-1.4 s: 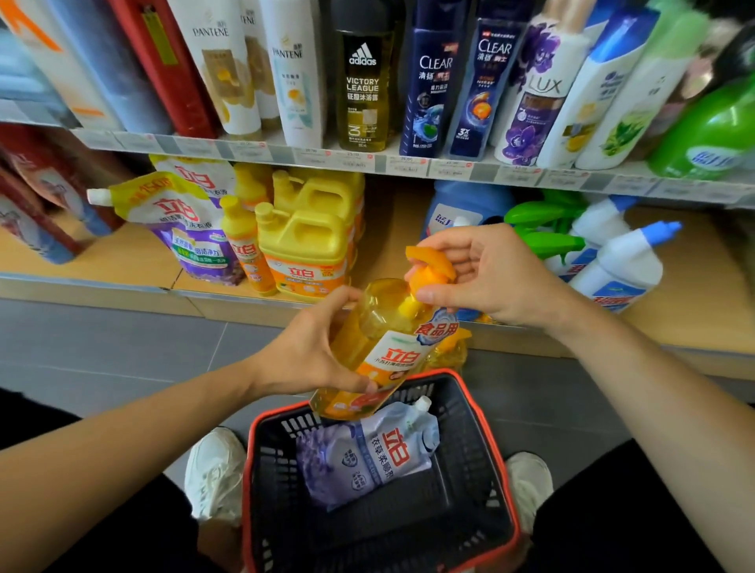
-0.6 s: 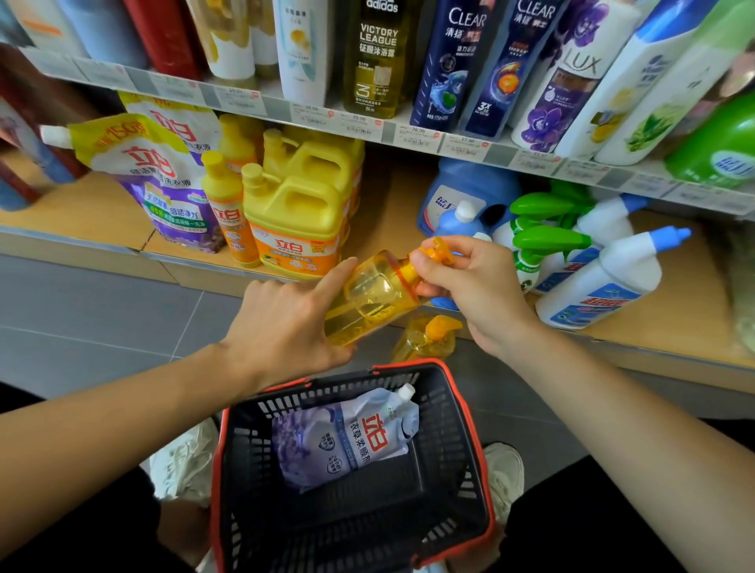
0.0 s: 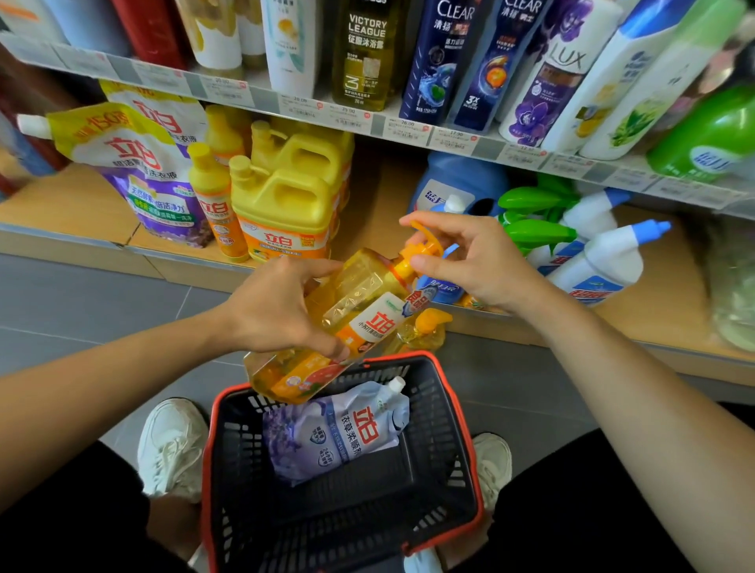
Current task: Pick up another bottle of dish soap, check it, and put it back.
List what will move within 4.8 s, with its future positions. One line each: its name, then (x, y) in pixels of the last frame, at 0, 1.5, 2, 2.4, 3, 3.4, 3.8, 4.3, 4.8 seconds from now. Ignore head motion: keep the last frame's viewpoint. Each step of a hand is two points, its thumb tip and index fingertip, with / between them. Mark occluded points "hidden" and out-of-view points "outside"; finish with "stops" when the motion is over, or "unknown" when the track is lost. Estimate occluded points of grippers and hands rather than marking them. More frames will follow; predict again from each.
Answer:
orange dish soap pump bottle: (340, 325) (337, 311) (342, 309) (350, 293) (356, 257) (356, 285) (347, 323) (338, 286) (350, 297)
left hand: (352, 360)/(357, 281) (353, 340)/(354, 265) (354, 339)/(355, 266) (357, 315)/(355, 256) (339, 273)/(329, 243) (349, 295)/(331, 254) (340, 365)/(363, 287) (341, 325)/(329, 259) (345, 340)/(336, 270)
right hand: (414, 259)/(404, 221) (405, 264)/(408, 230) (408, 256)/(411, 231) (402, 267)/(402, 237) (367, 323)/(385, 269) (385, 310)/(398, 258) (363, 340)/(367, 280) (383, 297)/(378, 242) (379, 296)/(394, 293)

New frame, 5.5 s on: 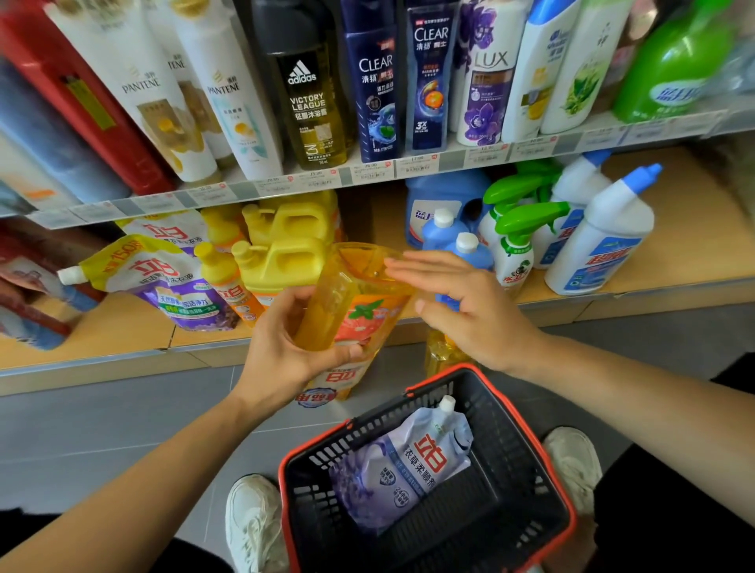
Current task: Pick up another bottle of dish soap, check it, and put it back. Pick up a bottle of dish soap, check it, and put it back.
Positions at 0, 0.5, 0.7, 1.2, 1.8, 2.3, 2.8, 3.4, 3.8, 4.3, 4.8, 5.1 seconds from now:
orange dish soap pump bottle: (350, 317) (346, 321) (338, 319) (310, 338) (402, 401) (385, 280) (358, 259) (312, 221) stops
orange dish soap pump bottle: (446, 352) (446, 352) (446, 352) (446, 352) (446, 352) (446, 352) (446, 352) (449, 349) (458, 342) (409, 285) (378, 266) (365, 272)
orange dish soap pump bottle: (327, 381) (327, 381) (327, 381) (327, 381) (327, 381) (327, 381) (325, 368) (341, 345) (337, 336) (314, 339) (288, 346) (295, 339)
left hand: (362, 349)/(328, 296) (356, 344)/(330, 301) (352, 320)/(326, 292) (319, 300)/(324, 292) (342, 330)/(350, 325) (312, 351)/(303, 355) (313, 348)/(314, 363) (343, 314)/(333, 318) (345, 288)/(328, 307) (316, 290)/(309, 302) (296, 294)/(291, 311) (299, 291)/(294, 310)
right hand: (415, 300)/(389, 274) (413, 291)/(418, 275) (403, 379)/(392, 354) (398, 426)/(394, 418) (390, 282)/(400, 305) (386, 215)/(373, 230) (378, 251)/(367, 226) (452, 340)/(470, 330) (444, 321)/(477, 325) (417, 212)/(426, 236) (381, 218)/(374, 221) (373, 239)/(372, 244)

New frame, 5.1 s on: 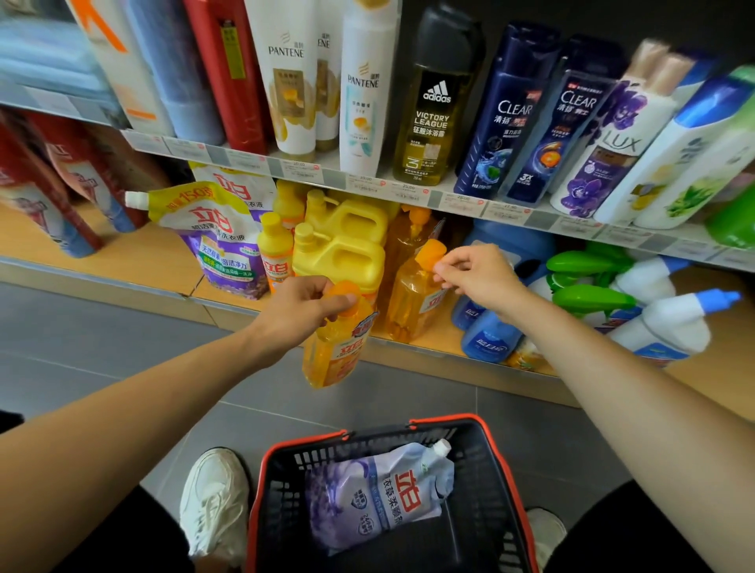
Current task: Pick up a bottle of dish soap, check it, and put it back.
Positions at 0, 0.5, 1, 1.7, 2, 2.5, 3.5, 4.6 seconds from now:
orange dish soap pump bottle: (405, 242) (405, 242) (405, 242) (458, 243) (455, 243) (442, 234) (442, 234) hidden
orange dish soap pump bottle: (418, 295) (413, 294) (413, 295) (413, 295) (413, 295) (414, 290) (447, 228) (447, 228)
orange dish soap pump bottle: (339, 339) (349, 338) (362, 336) (402, 348) (404, 347) (400, 336) (418, 313) (416, 283)
left hand: (353, 293)/(341, 309) (362, 293)/(347, 312) (369, 298)/(357, 313) (392, 315)/(365, 333) (395, 310)/(366, 328) (390, 284)/(375, 302) (403, 277)/(394, 293) (371, 289)/(374, 232)
right hand: (436, 266)/(433, 271) (411, 290)/(430, 261) (451, 260)/(456, 244) (464, 248)/(440, 244) (447, 255)/(438, 245) (415, 309)/(437, 274) (395, 334)/(414, 287) (402, 298)/(427, 269)

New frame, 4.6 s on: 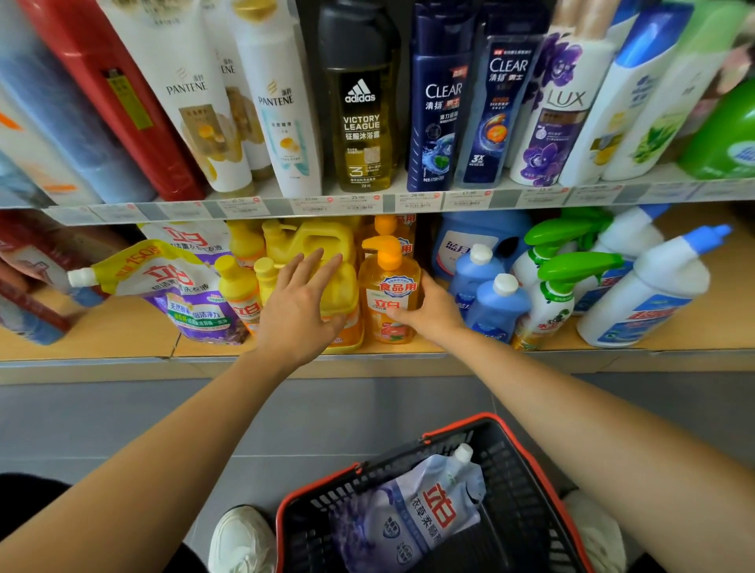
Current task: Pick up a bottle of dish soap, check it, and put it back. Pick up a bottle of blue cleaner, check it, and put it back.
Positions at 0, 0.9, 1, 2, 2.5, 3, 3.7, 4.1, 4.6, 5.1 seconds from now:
small blue bottle with white cap: (497, 310) (489, 319) (484, 314) (438, 377) (429, 347) (430, 334) (427, 341) (407, 292) (416, 297) (428, 312)
left hand: (348, 310)/(337, 250) (418, 340)/(418, 319) (427, 345)/(425, 305) (473, 396)/(475, 359) (464, 385)/(445, 321) (439, 376)/(435, 303) (457, 369)/(445, 312) (427, 310)/(424, 278) (399, 312)/(372, 329) (398, 334)/(399, 289)
right hand: (385, 310)/(405, 273) (495, 303)/(493, 284) (495, 292)/(492, 275) (495, 286)/(482, 276) (492, 283)/(480, 293) (499, 279)/(483, 285) (483, 294)/(479, 251) (436, 392)/(433, 348) (462, 343)/(479, 297) (476, 341)/(483, 283)

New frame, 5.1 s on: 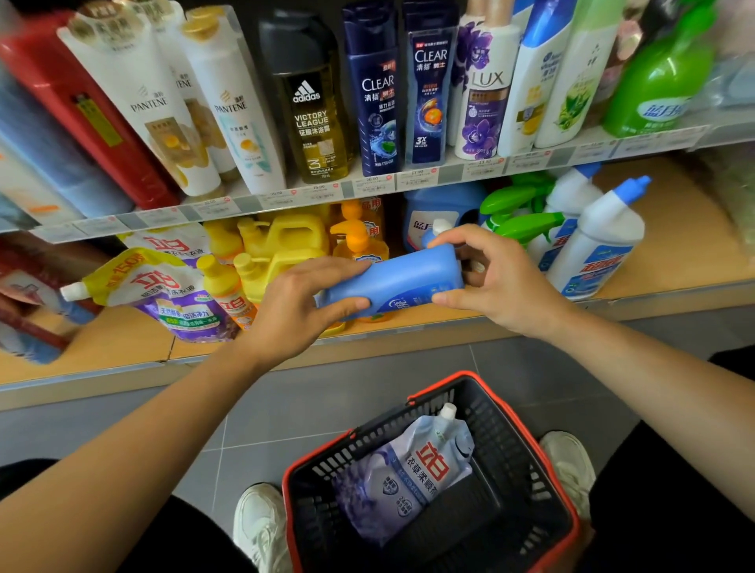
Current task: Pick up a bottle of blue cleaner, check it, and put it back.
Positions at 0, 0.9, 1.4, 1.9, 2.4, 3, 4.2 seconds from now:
small blue bottle with white cap: (395, 284) (415, 298) (408, 312) (390, 285) (382, 284) (381, 281) (417, 323)
left hand: (364, 301)/(363, 264) (407, 340)/(402, 275) (412, 340)/(403, 286) (395, 312)/(383, 257) (387, 308)/(377, 252) (365, 275)/(365, 252) (358, 289)/(352, 269)
right hand: (432, 299)/(431, 248) (421, 310)/(414, 252) (412, 296)/(412, 280) (426, 289)/(407, 257) (431, 282)/(427, 260) (426, 320)/(420, 281) (430, 319)/(427, 283)

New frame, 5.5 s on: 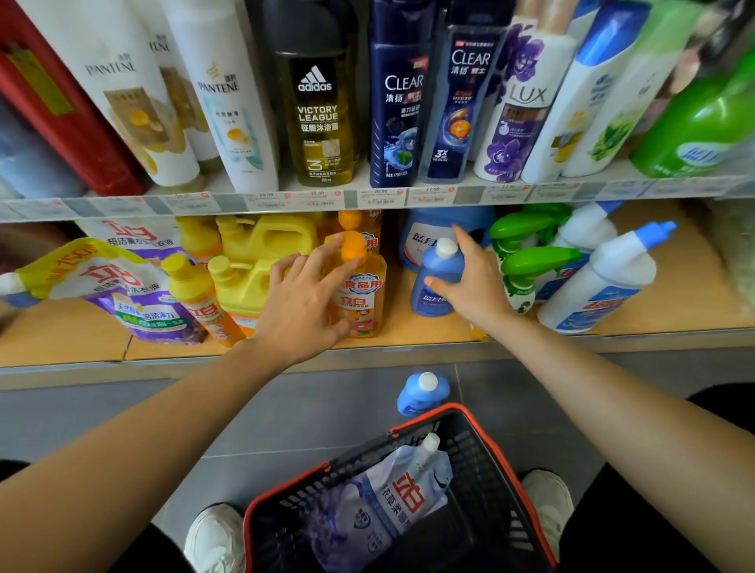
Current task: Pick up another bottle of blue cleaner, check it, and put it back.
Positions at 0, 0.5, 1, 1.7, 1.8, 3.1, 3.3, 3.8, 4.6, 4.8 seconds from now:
small blue bottle with white cap: (438, 279) (433, 311) (409, 337) (415, 328) (416, 322) (404, 345) (403, 346) (393, 303) (408, 353) (407, 344)
left hand: (353, 321)/(353, 258) (355, 310)/(358, 268) (408, 349)/(403, 310) (404, 346)/(381, 327) (399, 344)/(388, 307) (416, 348)/(388, 330) (417, 349)/(397, 324) (372, 307)/(381, 273) (389, 377)/(386, 311) (393, 364)/(386, 309)
right hand: (429, 282)/(453, 232) (440, 284)/(431, 272) (429, 284)/(424, 252) (427, 285)/(428, 272) (425, 279)/(431, 275) (441, 255)/(430, 250) (441, 257)/(430, 244) (403, 353)/(398, 315) (399, 339)/(401, 283) (394, 328)/(398, 264)

